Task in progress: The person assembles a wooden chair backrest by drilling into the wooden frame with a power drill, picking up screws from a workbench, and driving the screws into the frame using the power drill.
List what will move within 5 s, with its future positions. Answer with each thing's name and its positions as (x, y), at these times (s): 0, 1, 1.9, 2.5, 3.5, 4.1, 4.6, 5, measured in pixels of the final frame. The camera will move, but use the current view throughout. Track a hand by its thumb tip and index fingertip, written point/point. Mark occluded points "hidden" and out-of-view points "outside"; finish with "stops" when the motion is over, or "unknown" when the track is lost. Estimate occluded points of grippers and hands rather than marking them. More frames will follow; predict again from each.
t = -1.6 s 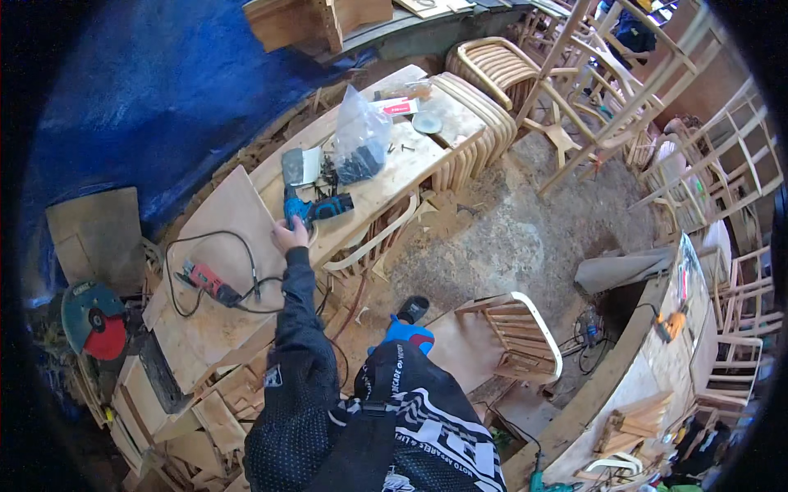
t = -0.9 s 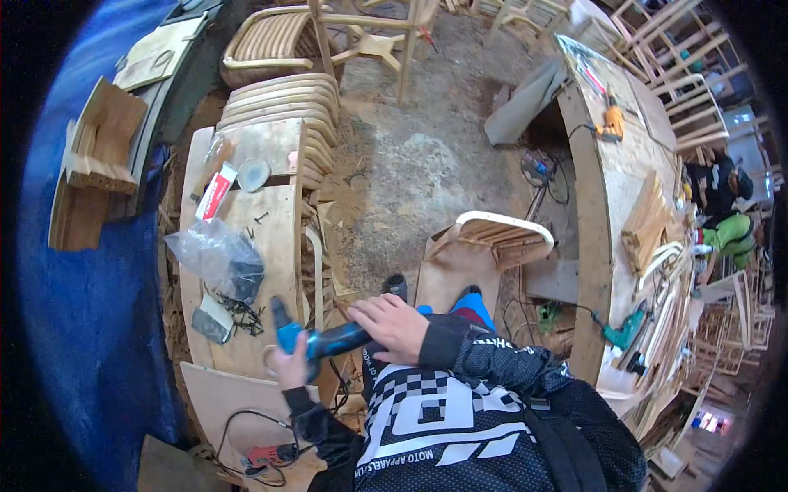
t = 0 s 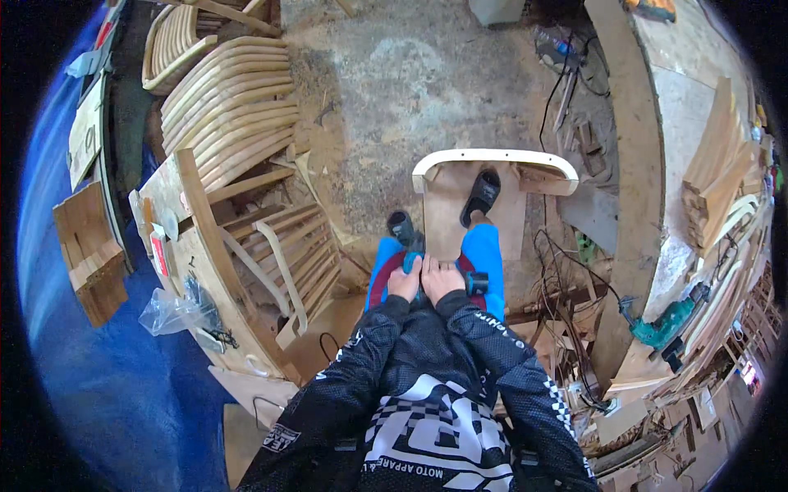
blue and black cordless drill: (425, 271) (427, 237) stops
left hand: (419, 258)/(411, 272) (429, 233)/(422, 246) (421, 237)/(420, 247) (418, 231)/(418, 242) (416, 235)/(415, 248) (416, 232)/(415, 249) (419, 227)/(416, 252) (421, 224)/(423, 246)
right hand: (429, 272)/(432, 253) (446, 250)/(439, 221) (440, 254)/(435, 226) (438, 247)/(434, 219) (435, 253)/(431, 225) (434, 251)/(432, 225) (437, 244)/(433, 220) (441, 241)/(435, 221)

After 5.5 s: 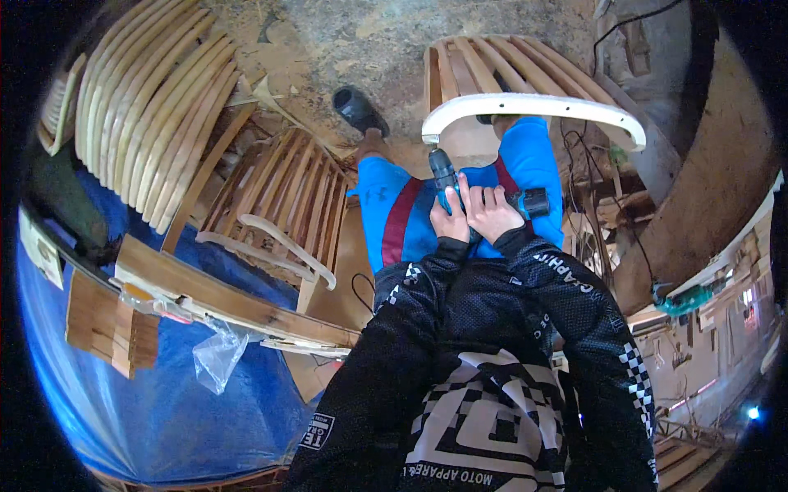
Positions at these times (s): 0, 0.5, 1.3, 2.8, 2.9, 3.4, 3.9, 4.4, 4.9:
blue and black cordless drill: (448, 189) (442, 186) (427, 175) (426, 165) (422, 158) (417, 150) (422, 151) (424, 161) (397, 189)
left hand: (449, 188)/(455, 192) (439, 181)/(442, 192) (427, 165)/(417, 193) (422, 156)/(422, 169) (419, 151)/(416, 167) (420, 139)/(397, 161) (429, 138)/(407, 163) (432, 146)/(416, 174) (358, 143)/(368, 150)
right hand: (478, 202)/(466, 175) (462, 210)/(460, 180) (447, 197)/(447, 167) (443, 190)/(446, 162) (437, 186)/(441, 157) (429, 179)/(435, 164) (449, 175)/(451, 171) (454, 175)/(444, 145) (421, 212)/(427, 184)

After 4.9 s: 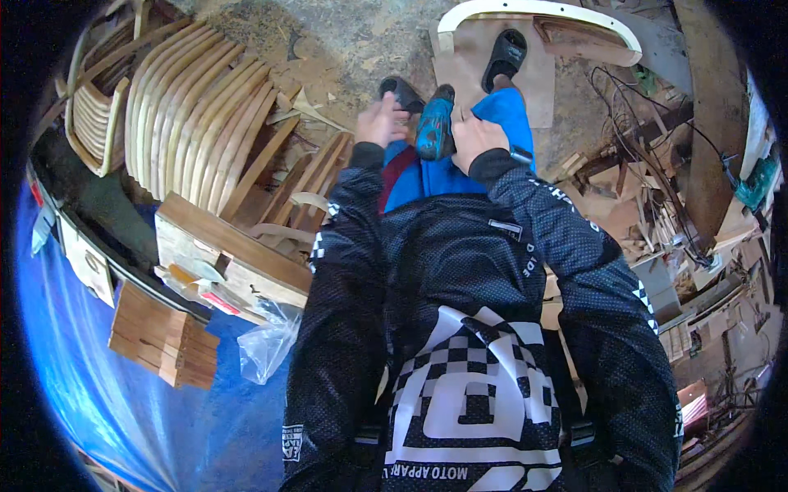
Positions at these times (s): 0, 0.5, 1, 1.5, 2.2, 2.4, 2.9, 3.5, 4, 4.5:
blue and black cordless drill: (436, 128) (534, 113) (496, 61) (495, 70) (492, 84) hidden hidden hidden (650, 173) (644, 176)
slatted wooden chair backrest: (548, 18) (548, 18) (548, 18) (548, 18) (548, 18) (548, 18) (548, 18) (548, 18) (548, 18) (454, 6)
left hand: (388, 92)/(400, 105) (376, 171)/(383, 170) (332, 277)/(339, 273) (359, 299)/(364, 301) (348, 299)/(350, 299) (336, 300)/(340, 302) (306, 321)/(311, 325) (240, 266)/(245, 257) (462, 144)/(457, 140) (402, 62)/(368, 69)
right hand: (465, 146)/(463, 117) (527, 131)/(539, 114) (600, 102)/(613, 99) (597, 93)/(609, 87) (488, 91)/(500, 81) (486, 99)/(497, 89) (507, 139)/(513, 132) (554, 203)/(558, 204) (638, 176)/(636, 176) (637, 190)/(642, 179)

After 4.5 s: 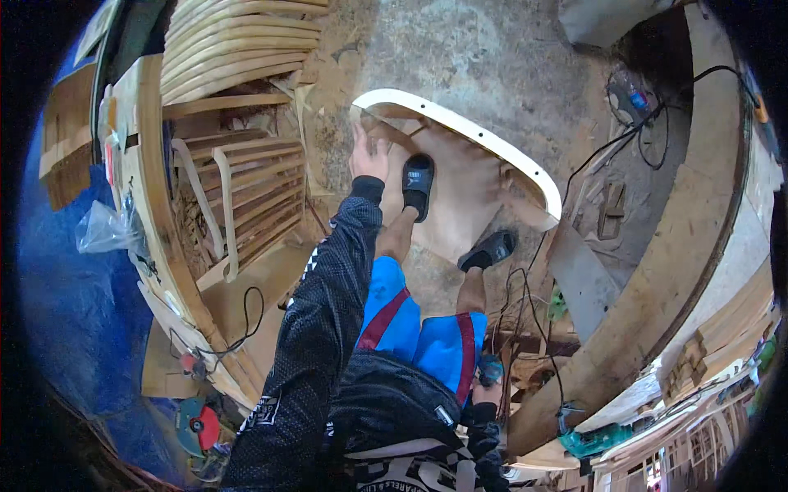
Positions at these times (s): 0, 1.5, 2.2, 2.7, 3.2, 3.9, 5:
blue and black cordless drill: (489, 375) (495, 283) (491, 284) (504, 282) (506, 282) (505, 258) (506, 265)
left hand: (379, 142)/(354, 123) (509, 268)/(500, 259) (495, 290)/(495, 262) (510, 292)/(510, 260) (516, 287)/(514, 259) (518, 264)/(494, 276) (509, 258)/(486, 275)
right hand: (472, 381)/(485, 376) (546, 316)/(569, 309) (499, 315)/(519, 284) (507, 320)/(527, 283) (511, 317)/(530, 281) (508, 293)/(525, 267) (512, 287)/(524, 263)

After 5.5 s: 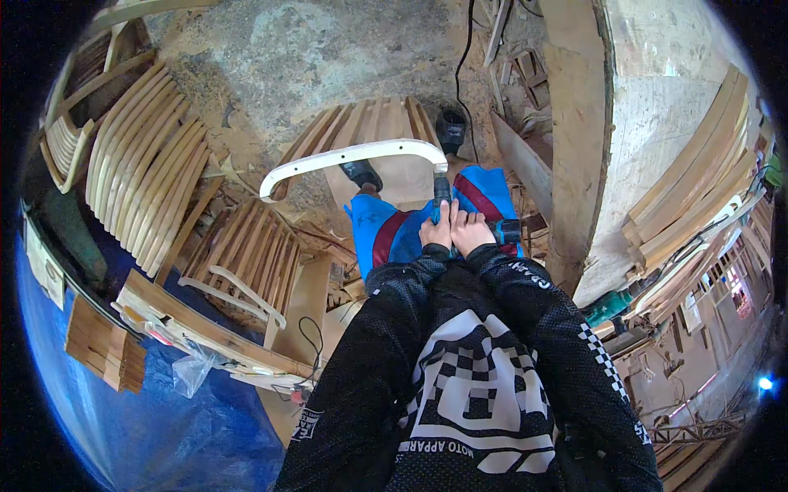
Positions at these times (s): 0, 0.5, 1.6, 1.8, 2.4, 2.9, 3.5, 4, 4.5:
blue and black cordless drill: (445, 209) (444, 211) (448, 203) (446, 200) (434, 198) (434, 197) (427, 185) (439, 183) (447, 187)
left hand: (444, 202)/(440, 223) (445, 201)/(445, 224) (449, 192)/(441, 223) (448, 191)/(440, 214) (436, 192)/(425, 213) (434, 191)/(427, 207) (426, 179)/(411, 181) (426, 183)/(411, 179) (439, 181)/(433, 191)
right hand: (458, 225)/(456, 202) (459, 228)/(456, 205) (463, 219)/(458, 197) (462, 214)/(457, 193) (450, 212)/(447, 190) (446, 211)/(446, 197) (429, 200)/(432, 196) (446, 203)/(447, 192) (453, 206)/(452, 186)

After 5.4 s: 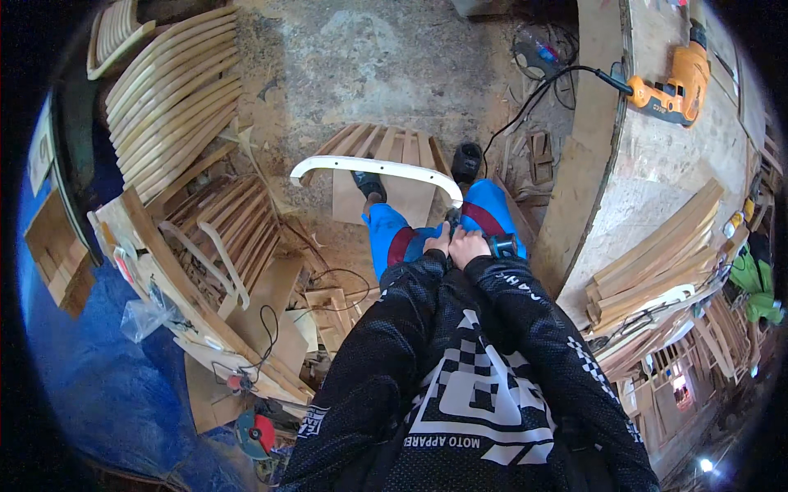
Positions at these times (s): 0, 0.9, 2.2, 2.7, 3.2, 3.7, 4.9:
blue and black cordless drill: (453, 229) (455, 228) (456, 222) (460, 216) (456, 214) (480, 250) (478, 356)
left hand: (449, 220)/(438, 243) (450, 224)/(455, 238) (457, 219)/(442, 222) (468, 222)/(453, 220) (446, 212)/(447, 225) (459, 200)/(450, 197) (395, 319)/(403, 316)
right hand: (458, 245)/(462, 231) (466, 247)/(466, 228) (457, 240)/(461, 232) (469, 238)/(470, 218) (462, 237)/(465, 218) (473, 265)/(486, 243) (458, 365)/(460, 360)

